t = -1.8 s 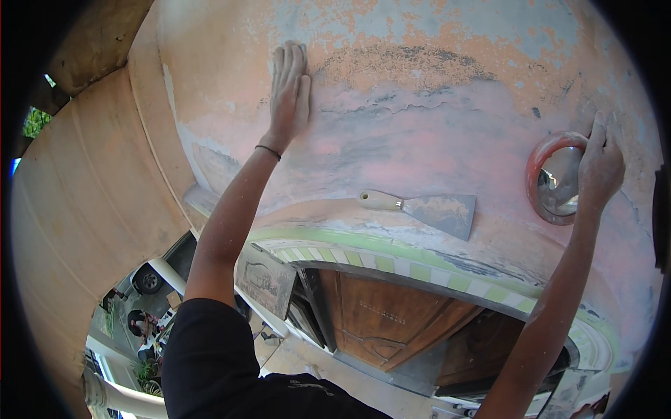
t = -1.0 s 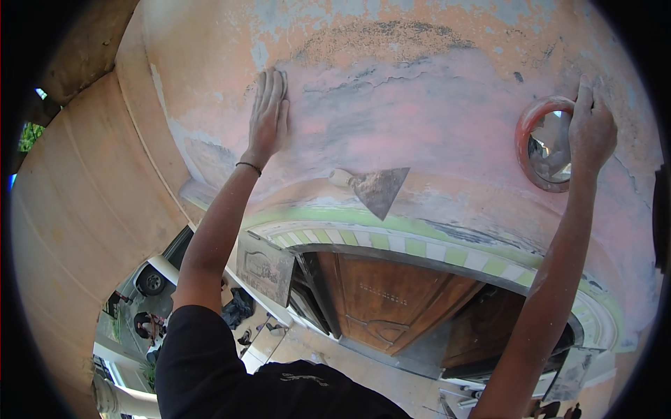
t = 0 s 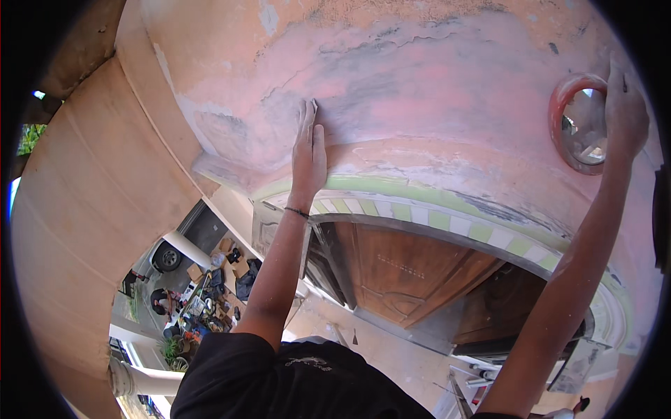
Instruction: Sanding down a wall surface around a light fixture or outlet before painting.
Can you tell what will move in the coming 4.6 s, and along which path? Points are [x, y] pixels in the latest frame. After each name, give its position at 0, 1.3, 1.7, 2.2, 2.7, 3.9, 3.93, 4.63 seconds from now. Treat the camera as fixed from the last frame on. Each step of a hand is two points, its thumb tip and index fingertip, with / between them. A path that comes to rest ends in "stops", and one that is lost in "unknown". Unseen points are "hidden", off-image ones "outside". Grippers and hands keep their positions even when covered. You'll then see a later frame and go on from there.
folded grey sandpaper sheet: [312, 109] [257, 40] [280, 36] [283, 25] [244, 41] [382, 36] [365, 37] outside
left hand: [315, 126]/[308, 103] [275, 37]/[256, 26] [294, 53]/[281, 29] [298, 42]/[285, 20] [259, 49]/[243, 34] [384, 69]/[396, 39] [364, 57]/[371, 26] outside
right hand: [607, 59]/[618, 70] [607, 58]/[609, 78] [609, 60]/[607, 79] [609, 61]/[609, 80] [606, 58]/[605, 78] [611, 66]/[611, 88] [610, 65]/[610, 86] [602, 55]/[602, 77]

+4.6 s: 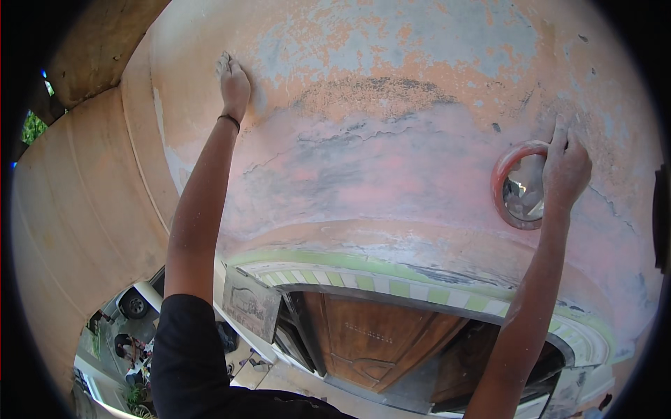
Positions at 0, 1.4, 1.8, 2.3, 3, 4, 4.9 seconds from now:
folded grey sandpaper sheet: [225, 61] [435, 122] outside outside [463, 20] hidden [435, 46]
left hand: [246, 59]/[238, 47] [412, 129]/[441, 111] outside outside [454, 58]/[470, 30] outside [424, 87]/[451, 66]

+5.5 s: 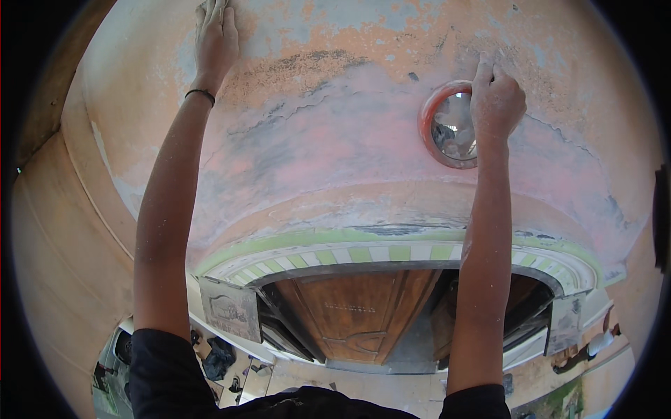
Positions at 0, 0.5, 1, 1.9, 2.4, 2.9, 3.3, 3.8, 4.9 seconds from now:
folded grey sandpaper sheet: [215, 6] [194, 38] [173, 64] [276, 122] [221, 141] [227, 133] [257, 108] [215, 98] [231, 71]
left hand: [252, 14]/outside [231, 48]/[226, 23] [203, 71]/[197, 50] [269, 151]/[281, 128] [233, 158]/[228, 134] [224, 154]/[223, 130] [241, 127]/[240, 100] [217, 118]/[211, 94] [233, 102]/[232, 75]
right hand: [481, 58]/[481, 78] [482, 60]/[483, 79] [481, 59]/[485, 77] [493, 62]/[495, 81] [499, 64]/[503, 81] [494, 66]/[499, 81] [497, 67]/[504, 80] stops

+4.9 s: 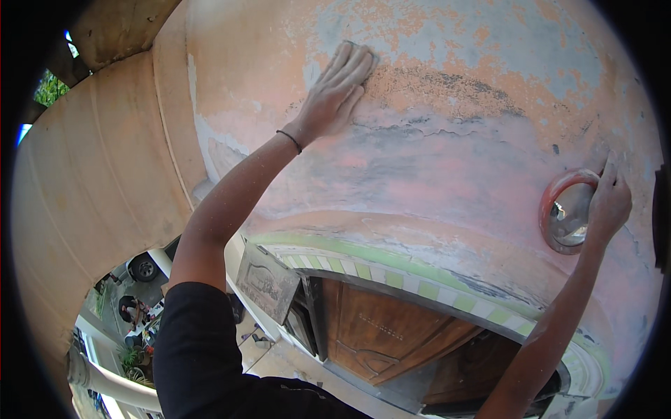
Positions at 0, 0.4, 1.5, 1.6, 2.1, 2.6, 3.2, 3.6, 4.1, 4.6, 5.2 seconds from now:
folded grey sandpaper sheet: [359, 54] [231, 61] [229, 53] [279, 29] [281, 9] [266, 34] [352, 48] [429, 77] [430, 77] [431, 77] [429, 108]
left hand: [352, 88]/[359, 59] [244, 53]/[240, 46] [248, 47]/[241, 38] [288, 41]/[278, 26] [306, 13]/outside [286, 34]/[277, 20] [419, 9]/outside [424, 112]/[445, 88] unknown

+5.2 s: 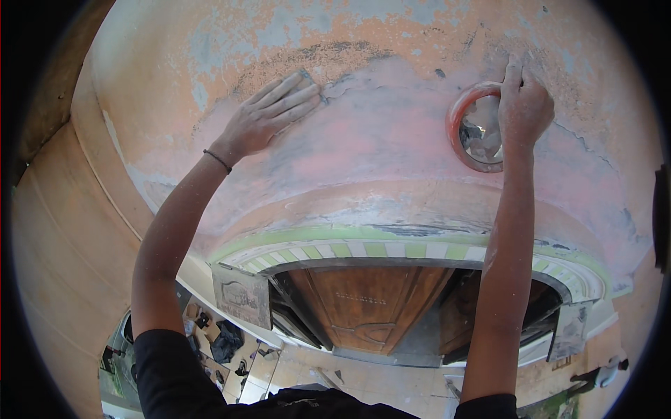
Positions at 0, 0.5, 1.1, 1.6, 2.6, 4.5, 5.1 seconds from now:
folded grey sandpaper sheet: [307, 86] [358, 56] [173, 21] outside outside outside [444, 2]
left hand: [295, 102]/[311, 76] [336, 79]/[359, 52] [197, 17]/outside [255, 1]/outside outside [509, 97]/[507, 83] [509, 104]/[510, 80]
right hand: [508, 62]/[509, 81] [506, 62]/[505, 84] [501, 59]/[499, 80] [504, 63]/[502, 83] [501, 59]/[500, 83] [528, 10]/outside outside

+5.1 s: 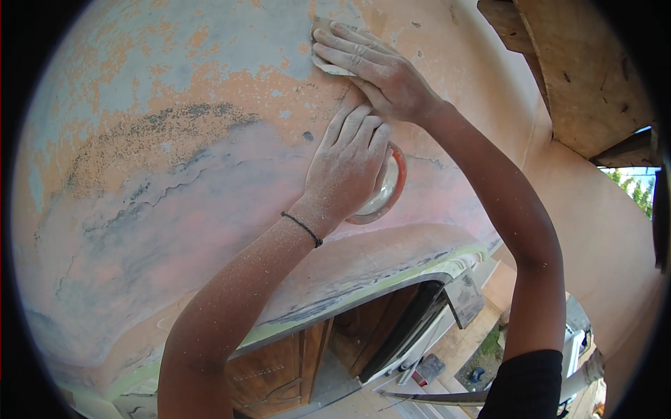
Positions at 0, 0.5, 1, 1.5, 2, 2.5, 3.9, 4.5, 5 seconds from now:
folded grey sandpaper sheet: [327, 46] outside [246, 107] [452, 21] [411, 67] [436, 46] [463, 110] [463, 136] [429, 136]
left hand: [384, 151]/[387, 127] [395, 158]/[397, 126] [388, 168]/[388, 135] [399, 162]/[402, 125] [389, 161]/[392, 124] unknown
right hand: [387, 14]/outside [333, 14]/outside [279, 101]/[234, 91] [434, 22]/[428, 4] [446, 75]/[443, 53] [428, 73]/[421, 48] [445, 143]/[442, 124] [454, 156]/[455, 138] [437, 151]/[437, 131]

